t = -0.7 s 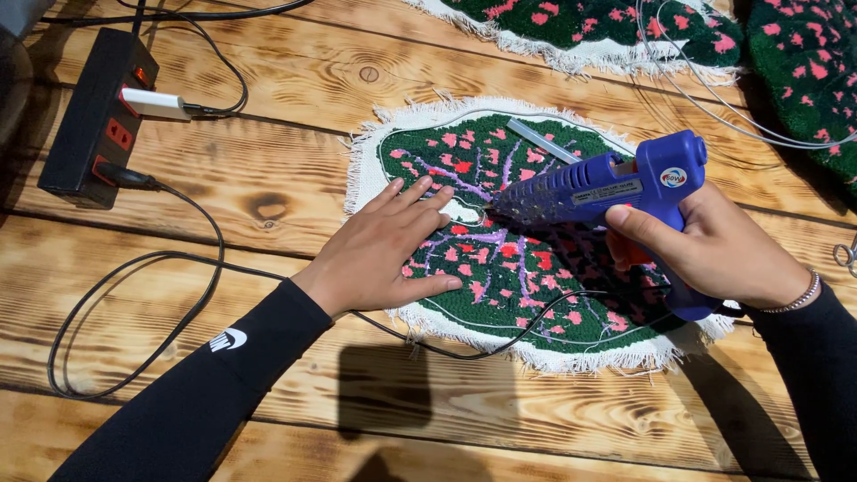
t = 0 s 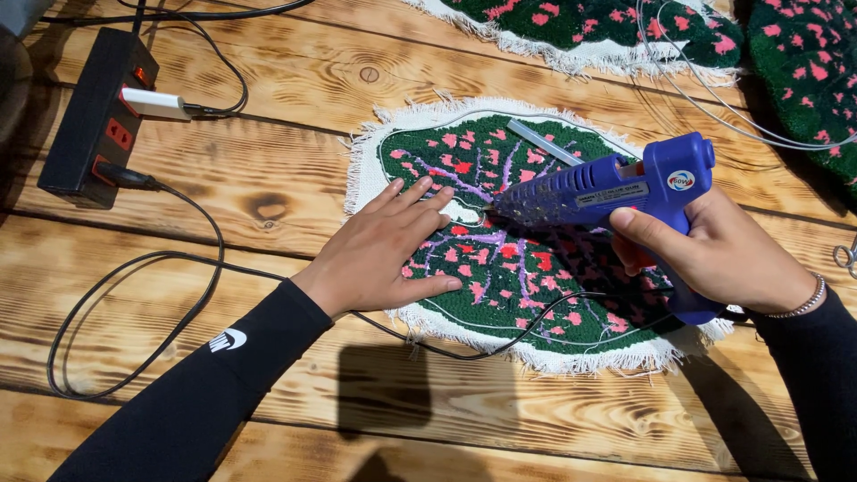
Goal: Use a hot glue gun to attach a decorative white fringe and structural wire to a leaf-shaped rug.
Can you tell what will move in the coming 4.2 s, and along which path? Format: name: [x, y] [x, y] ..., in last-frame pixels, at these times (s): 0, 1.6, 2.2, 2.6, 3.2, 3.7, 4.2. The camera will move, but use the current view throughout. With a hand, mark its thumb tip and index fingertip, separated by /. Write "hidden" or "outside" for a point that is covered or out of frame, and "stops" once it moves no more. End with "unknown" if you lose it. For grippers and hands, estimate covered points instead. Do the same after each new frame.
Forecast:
blue hot glue gun: [624, 194] [621, 195] [616, 198] [618, 198] [627, 192] [615, 187] [607, 193]
right hand: [616, 220]/[625, 244] [613, 223]/[625, 246] [603, 226]/[622, 242] [605, 227]/[613, 233] [615, 222]/[610, 226] [609, 222]/[613, 217] [598, 228]/[610, 220]

